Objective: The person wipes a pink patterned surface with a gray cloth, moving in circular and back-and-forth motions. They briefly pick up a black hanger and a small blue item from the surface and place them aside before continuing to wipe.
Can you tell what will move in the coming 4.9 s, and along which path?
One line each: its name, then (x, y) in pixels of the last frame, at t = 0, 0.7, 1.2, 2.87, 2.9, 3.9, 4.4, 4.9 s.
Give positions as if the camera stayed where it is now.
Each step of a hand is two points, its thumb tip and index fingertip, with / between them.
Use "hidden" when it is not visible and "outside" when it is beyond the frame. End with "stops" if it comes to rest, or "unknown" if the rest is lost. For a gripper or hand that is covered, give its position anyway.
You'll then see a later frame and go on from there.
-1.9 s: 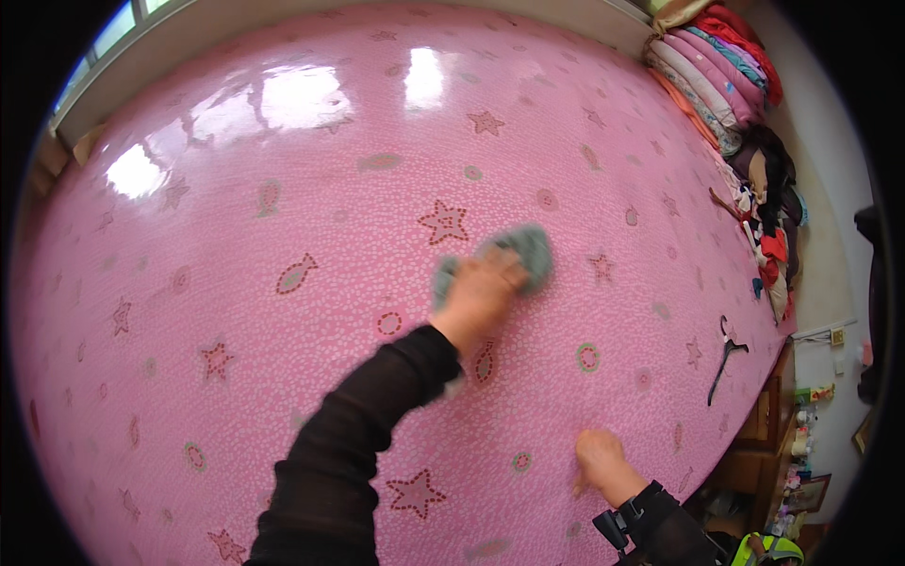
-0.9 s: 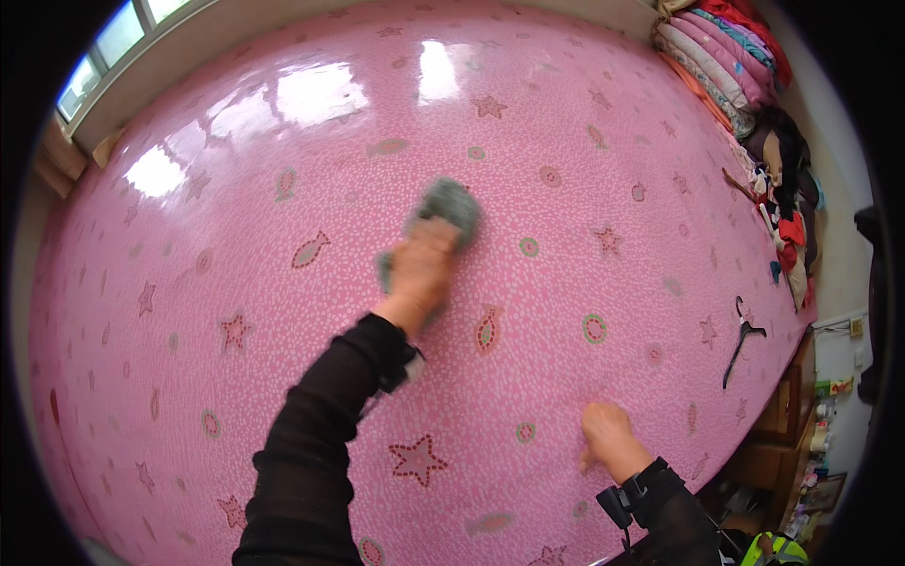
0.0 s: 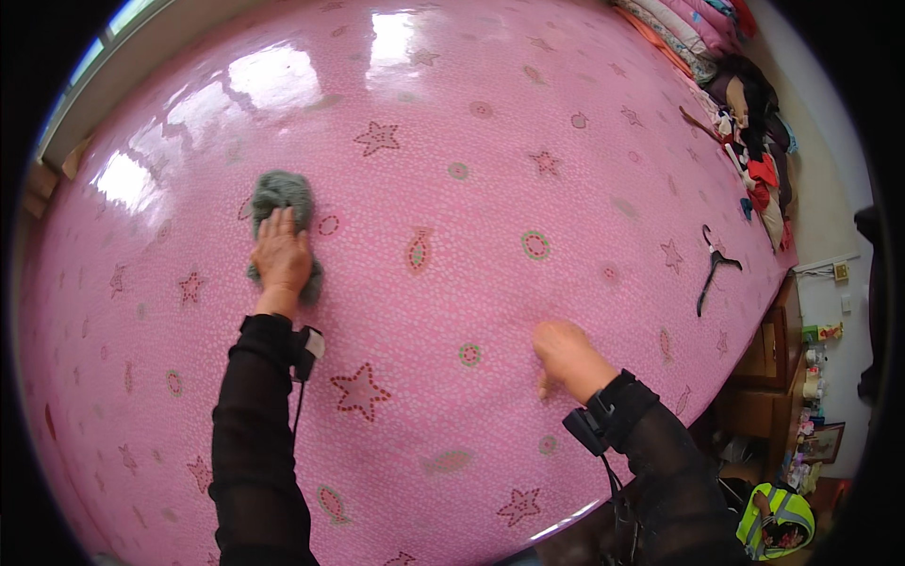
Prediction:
gray cloth: (283, 215) (557, 320) (604, 481) (298, 521) (296, 520) (635, 453) (427, 541) (547, 475)
left hand: (301, 233)/(286, 207) (546, 358)/(562, 332) (587, 509)/(605, 496) (323, 523)/(294, 517) (325, 522)/(295, 516) (625, 476)/(640, 462) (429, 553)/(416, 547) (554, 499)/(558, 485)
right hand: (548, 390)/(554, 358) (564, 420)/(573, 413) (621, 519)/(624, 516) outside outside (657, 548)/(658, 550) (668, 507)/(670, 508) (670, 515)/(672, 515)

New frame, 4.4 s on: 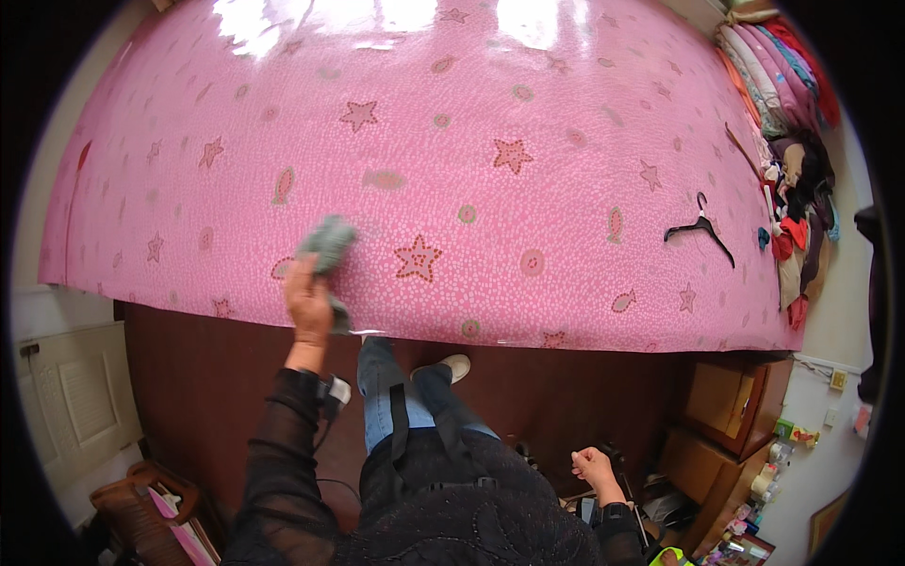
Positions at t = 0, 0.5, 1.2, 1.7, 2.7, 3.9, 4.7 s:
gray cloth: (327, 258) (460, 278) (355, 210) (309, 202) (436, 121) (540, 304) (421, 242)
left hand: (319, 277)/(315, 253) (457, 316)/(466, 296) (345, 231)/(340, 208) (331, 214)/(310, 198) (416, 134)/(424, 120) (514, 319)/(536, 315) (415, 281)/(416, 247)
right hand: (572, 454)/(575, 460) (571, 470)/(574, 474) (562, 453)/(565, 460) (553, 468)/(554, 472) (544, 442)/(547, 446) (540, 427)/(544, 435) (565, 447)/(561, 444)

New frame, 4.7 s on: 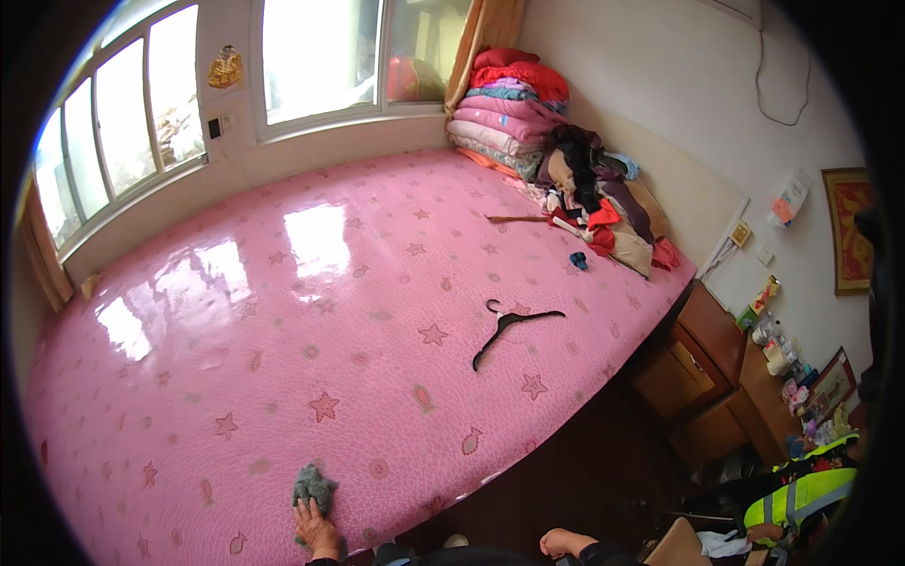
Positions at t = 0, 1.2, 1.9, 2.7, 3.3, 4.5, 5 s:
gray cloth: (314, 494) (331, 503) stops
left hand: (327, 521)/(313, 499) (336, 535)/(331, 508) (335, 538)/(333, 514) (331, 540)/(331, 517) stops
right hand: (549, 554)/(544, 555) (517, 547)/(515, 549) (501, 555)/(493, 553) (501, 560)/(493, 559) (499, 563)/(491, 564) stops

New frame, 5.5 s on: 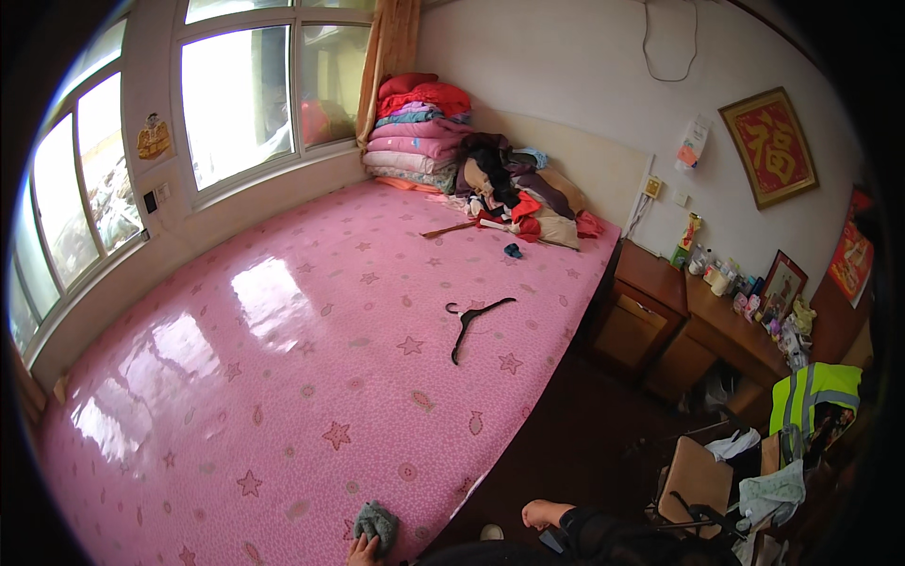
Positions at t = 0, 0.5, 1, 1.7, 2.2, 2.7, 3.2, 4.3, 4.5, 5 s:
gray cloth: (375, 528) hidden hidden (373, 522) (367, 530) (393, 506) (491, 454) (383, 455) (387, 452) (378, 467)
right hand: (532, 523)/(526, 526) (532, 522)/(527, 526) (531, 525)/(527, 527) (549, 519)/(551, 522) (576, 505)/(569, 505) (610, 497)/(602, 497) (610, 502)/(604, 502) (552, 446)/(550, 449) (518, 417)/(518, 421) (449, 376)/(444, 367)

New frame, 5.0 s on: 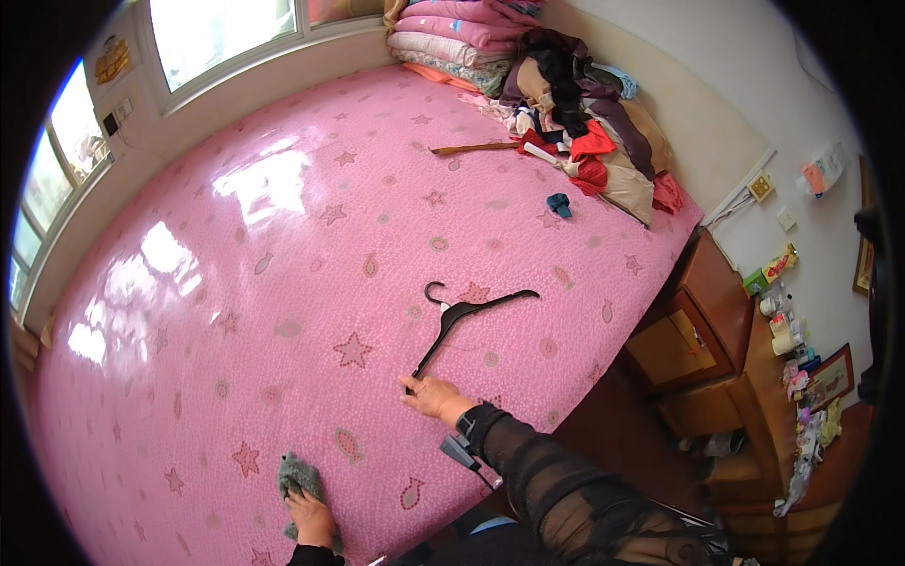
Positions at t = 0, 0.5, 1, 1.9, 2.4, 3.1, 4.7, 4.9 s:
gray cloth: (300, 484) (294, 483) (290, 478) (293, 483) (292, 476) (297, 473) (390, 464) (387, 467)
black hanger: (454, 314) (451, 310) (477, 322) (588, 252) stops
left hand: (316, 506)/(300, 488) (316, 510)/(291, 492) (311, 506)/(288, 486) (309, 502)/(290, 489) (310, 499)/(291, 482) (312, 495)/(295, 478) (413, 483)/(386, 469) (411, 483)/(384, 470)
right hand: (404, 399)/(404, 376) (462, 395)/(464, 388) (497, 401)/(503, 398) (579, 341)/(586, 332) (530, 419)/(523, 405) (568, 500)/(571, 497) (611, 325)/(614, 308) (603, 324)/(607, 309)

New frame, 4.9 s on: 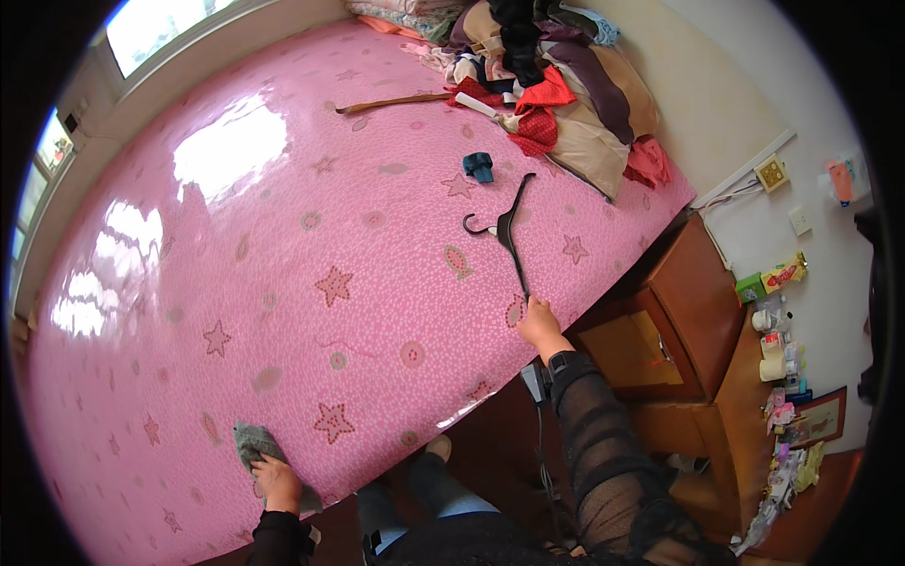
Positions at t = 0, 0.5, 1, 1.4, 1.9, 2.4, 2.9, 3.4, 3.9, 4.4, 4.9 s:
gray cloth: (260, 451) (260, 451) (266, 452) (265, 451) (285, 368) (440, 402) (289, 425) (307, 414) (298, 464) (211, 527) (214, 513)
black hanger: (505, 229) (506, 231) (514, 196) stops
left hand: (282, 471)/(258, 454) (281, 471)/(258, 453) (287, 469)/(267, 453) (291, 472)/(267, 453) (285, 388)/(271, 362) (436, 425)/(445, 415) (292, 469)/(280, 440) (323, 444)/(313, 421) (304, 496)/(298, 476) (224, 527)/(211, 534) (226, 509)/(207, 510)
right hand: (523, 322)/(532, 303) (514, 321)/(516, 315) (480, 336)/(488, 313) (472, 356)/(478, 320) (469, 356)/(478, 328) (468, 356)/(474, 328) (476, 353)/(477, 317) (482, 351)/(482, 318) (493, 347)/(485, 315) (459, 333)/(464, 296) (447, 347)/(454, 309)

